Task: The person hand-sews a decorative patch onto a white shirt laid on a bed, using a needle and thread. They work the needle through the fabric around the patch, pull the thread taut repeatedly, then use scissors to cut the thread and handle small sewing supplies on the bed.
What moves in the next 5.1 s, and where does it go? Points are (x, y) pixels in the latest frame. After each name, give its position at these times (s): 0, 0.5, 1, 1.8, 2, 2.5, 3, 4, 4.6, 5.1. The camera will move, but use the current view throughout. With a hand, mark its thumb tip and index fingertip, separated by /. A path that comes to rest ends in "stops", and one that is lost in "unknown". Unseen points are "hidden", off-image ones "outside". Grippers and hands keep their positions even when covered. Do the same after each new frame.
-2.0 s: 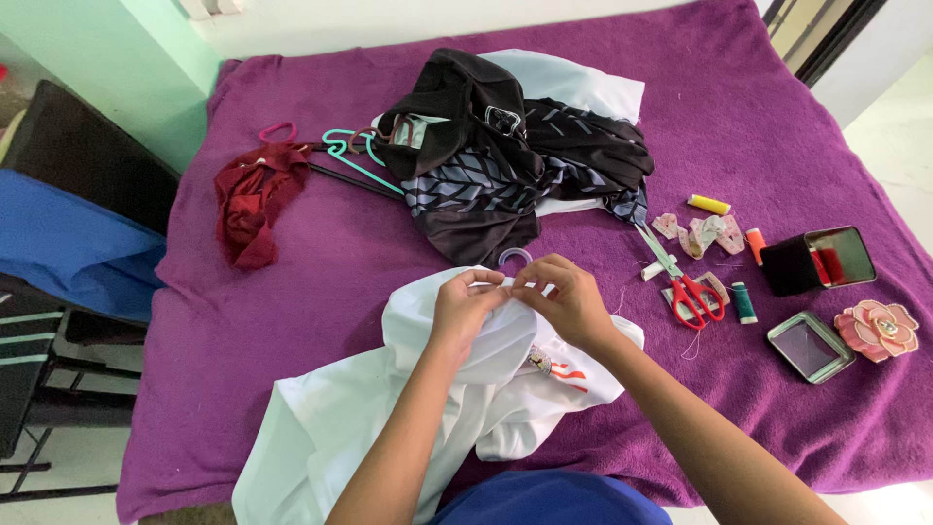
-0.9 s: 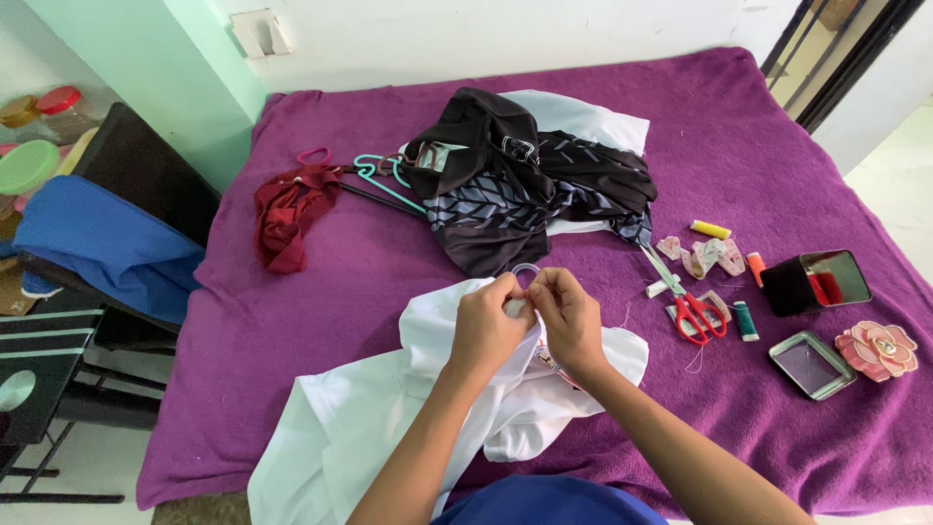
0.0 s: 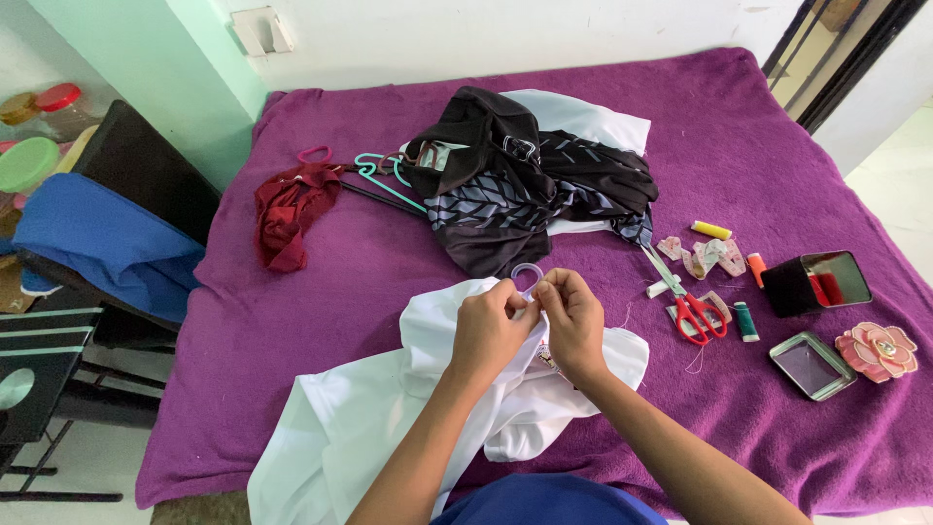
sewing needle with white thread: (532, 292) (554, 272) (537, 278) (524, 315) (521, 322) (519, 321) (520, 311) stops
left hand: (536, 303)/(518, 309) (541, 318)/(518, 321) (512, 330)/(500, 315) (505, 326)/(497, 305) (505, 322)/(497, 304) (512, 320)/(505, 306) (517, 323)/(521, 310) (511, 310)/(511, 300) (512, 323)/(511, 312) (528, 344)/(521, 315)
right hand: (543, 284)/(539, 290) (559, 264)/(558, 270) (545, 274)/(541, 278) (532, 320)/(530, 310) (532, 330)/(526, 319) (530, 327)/(527, 321) (527, 317)/(528, 314) (523, 316)/(525, 310) (522, 307)/(521, 309) (520, 293)/(519, 303)

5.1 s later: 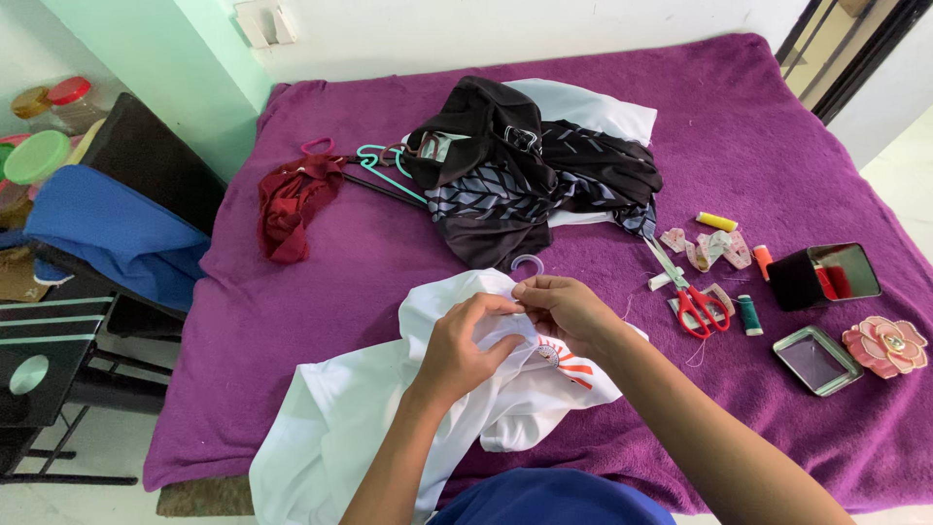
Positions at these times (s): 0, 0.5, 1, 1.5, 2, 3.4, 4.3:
sewing needle with white thread: (518, 300) (517, 303) (517, 295) (514, 295) (518, 280) (631, 218) (520, 319)
left hand: (521, 339)/(514, 310) (523, 348)/(508, 311) (509, 326)/(502, 305) (511, 320)/(500, 305) (505, 319)/(489, 306) (493, 329)/(492, 313) (503, 330)/(504, 314)
right hand: (517, 287)/(515, 297) (520, 301)/(513, 306) (521, 284)/(516, 288) (517, 292)/(514, 293) (543, 275)/(546, 273) (635, 213)/(634, 216) (524, 329)/(531, 327)

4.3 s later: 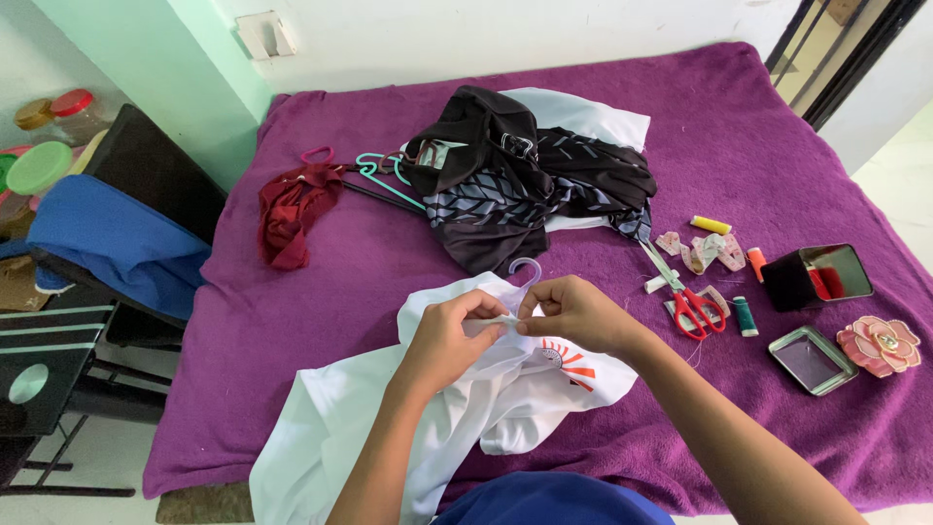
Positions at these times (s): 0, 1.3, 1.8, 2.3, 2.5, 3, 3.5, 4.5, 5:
right hand: (521, 330)/(528, 329) (519, 335)/(506, 337) (523, 333)/(510, 334) (525, 334)/(509, 335) (525, 334)/(512, 324) (519, 327)/(506, 329) (521, 325)/(511, 329) (521, 326)/(510, 332) (526, 327)/(527, 329)

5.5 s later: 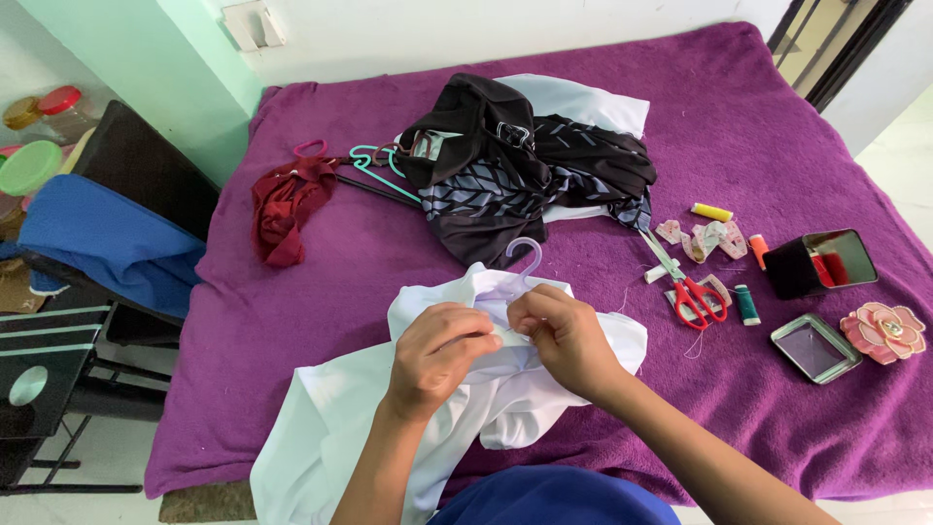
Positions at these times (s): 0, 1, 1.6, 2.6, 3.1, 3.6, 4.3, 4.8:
left hand: (489, 337)/(492, 337) (508, 328)/(503, 323) (503, 321)/(500, 319) (506, 319)/(503, 314) (519, 345)/(511, 325) stops

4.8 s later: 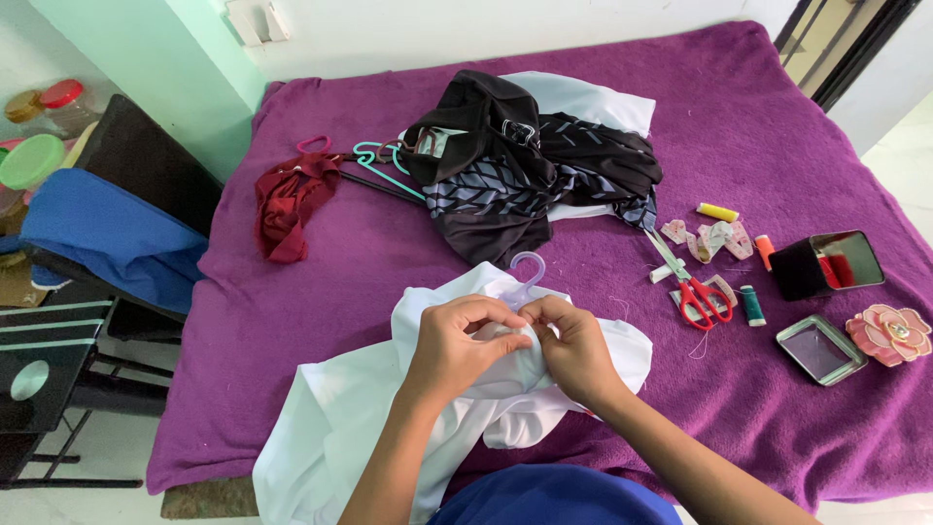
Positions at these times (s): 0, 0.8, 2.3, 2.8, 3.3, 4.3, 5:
white shirt with patch: (461, 405) (463, 405) (463, 398) (466, 388) (473, 379) (491, 348) (494, 348)
sewing needle with white thread: (522, 315) (522, 312) (525, 304) (523, 290) (538, 275) (559, 256) (556, 258)
left hand: (528, 342)/(515, 323) (525, 342)/(513, 321) (525, 323)/(515, 302) (512, 301)/(507, 281) (533, 273)/(530, 271) (554, 248)/(549, 246) (553, 251)/(547, 246)
right hand: (532, 330)/(520, 326) (523, 332)/(517, 334) (532, 306)/(532, 303) (521, 304)/(522, 294) (538, 277)/(543, 273) (558, 255)/(565, 257) (561, 258)/(566, 259)

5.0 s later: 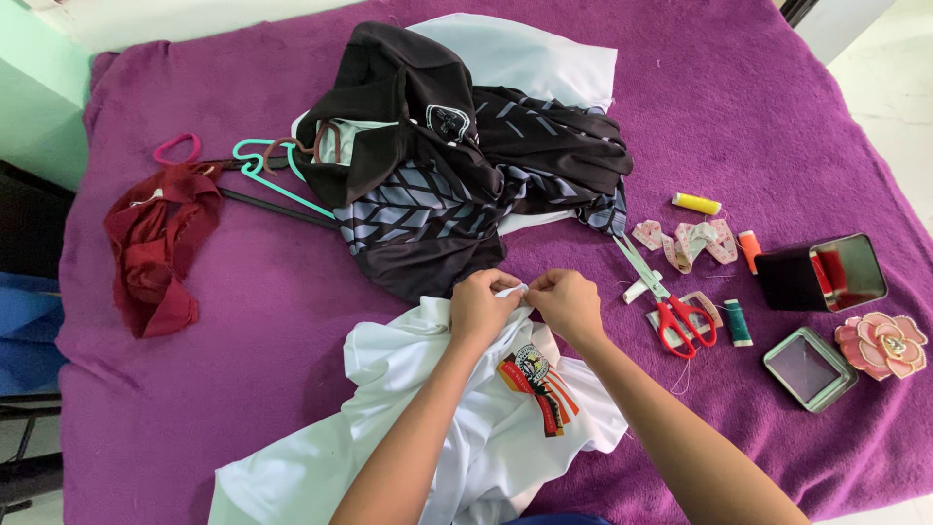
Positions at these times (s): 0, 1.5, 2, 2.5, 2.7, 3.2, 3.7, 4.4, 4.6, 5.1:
white shirt with patch: (464, 417) (449, 476) (446, 494) (445, 503) (444, 492) (433, 490) (428, 482) (429, 479) (426, 486) (425, 496)
sewing needle with white thread: (525, 293) (502, 319) (495, 337) (502, 333) (514, 322) (542, 315) (571, 311) (517, 342) (485, 374) (474, 386)
left hand: (520, 292)/(513, 285) (511, 329)/(490, 331) (503, 356)/(483, 355) (498, 366)/(486, 361) (499, 376)/(481, 362) (465, 376)/(456, 344) (451, 373)/(447, 348) (456, 374)/(453, 356) (457, 373)/(454, 355) (457, 382)/(452, 364)
right hand: (530, 294)/(535, 291) (507, 310)/(507, 311) (504, 330)/(503, 333) (512, 328)/(512, 329) (520, 315)/(520, 316) (542, 314)/(541, 316) (579, 319)/(581, 324) (527, 353)/(527, 341) (494, 386)/(495, 369) (483, 396)/(481, 383)

